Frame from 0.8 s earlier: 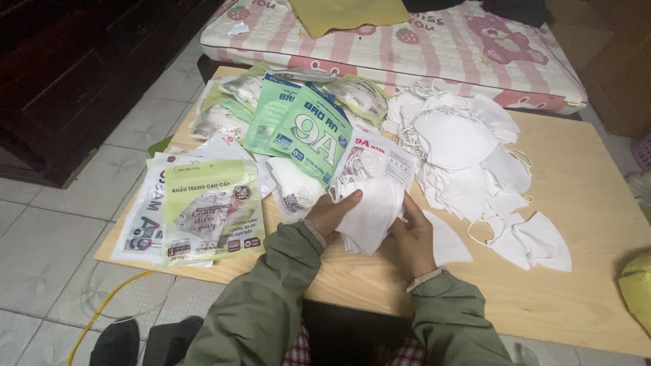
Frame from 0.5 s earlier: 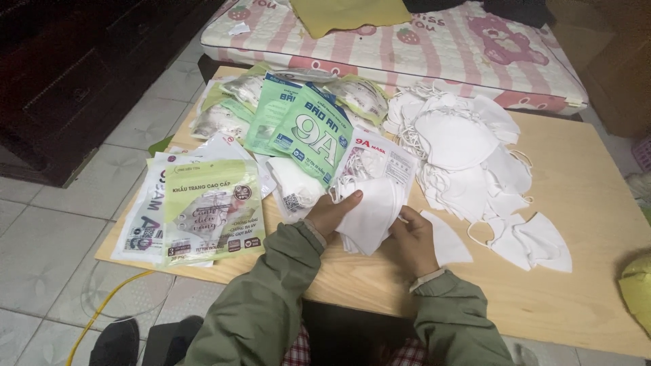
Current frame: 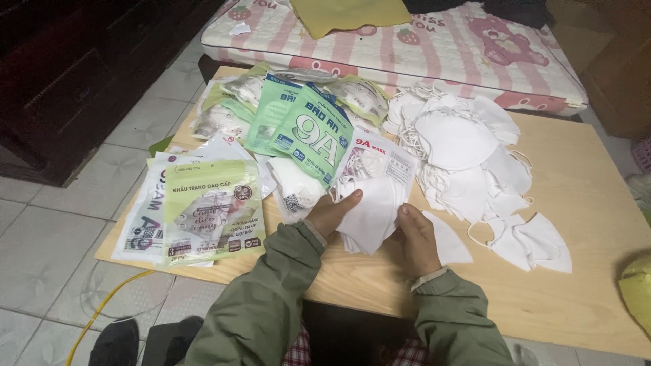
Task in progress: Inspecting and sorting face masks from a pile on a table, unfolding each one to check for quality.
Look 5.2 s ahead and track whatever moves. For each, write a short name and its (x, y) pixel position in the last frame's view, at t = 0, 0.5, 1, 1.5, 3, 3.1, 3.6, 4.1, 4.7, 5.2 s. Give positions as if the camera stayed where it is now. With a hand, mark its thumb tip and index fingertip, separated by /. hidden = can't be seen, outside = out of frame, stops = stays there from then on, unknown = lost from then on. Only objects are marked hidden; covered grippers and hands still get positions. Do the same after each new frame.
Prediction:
left hand: (368, 189)/(344, 194) (367, 189)/(345, 196) (367, 189)/(346, 197) (364, 189)/(345, 196) (367, 224)/(360, 202) (370, 232)/(361, 201) (370, 235)/(364, 197) (373, 230)/(368, 193) (378, 238)/(368, 188) (364, 246)/(357, 198)
right hand: (406, 211)/(388, 211) (393, 210)/(419, 182) (405, 210)/(393, 198) (398, 211)/(404, 191) (375, 239)/(385, 220) (376, 237)/(386, 221) (373, 245)/(386, 218) (375, 236)/(388, 217) (374, 228)/(384, 221) (370, 240)/(385, 224)

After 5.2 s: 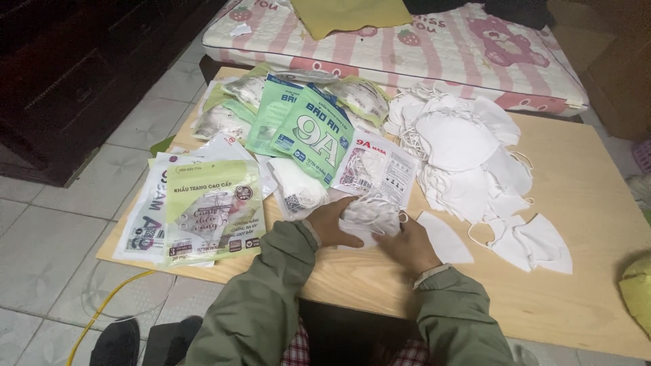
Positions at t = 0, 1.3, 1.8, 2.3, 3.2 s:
stack of white face masks: (372, 216) (374, 222) (375, 218) (378, 223) (381, 204)
left hand: (365, 246)/(358, 199) (371, 247)/(367, 200) (368, 237)/(363, 194) (368, 238)/(363, 209) (374, 224)/(368, 203)
right hand: (371, 240)/(386, 224) (371, 238)/(381, 216) (370, 233)/(383, 217) (368, 234)/(382, 222) (375, 215)/(388, 202)

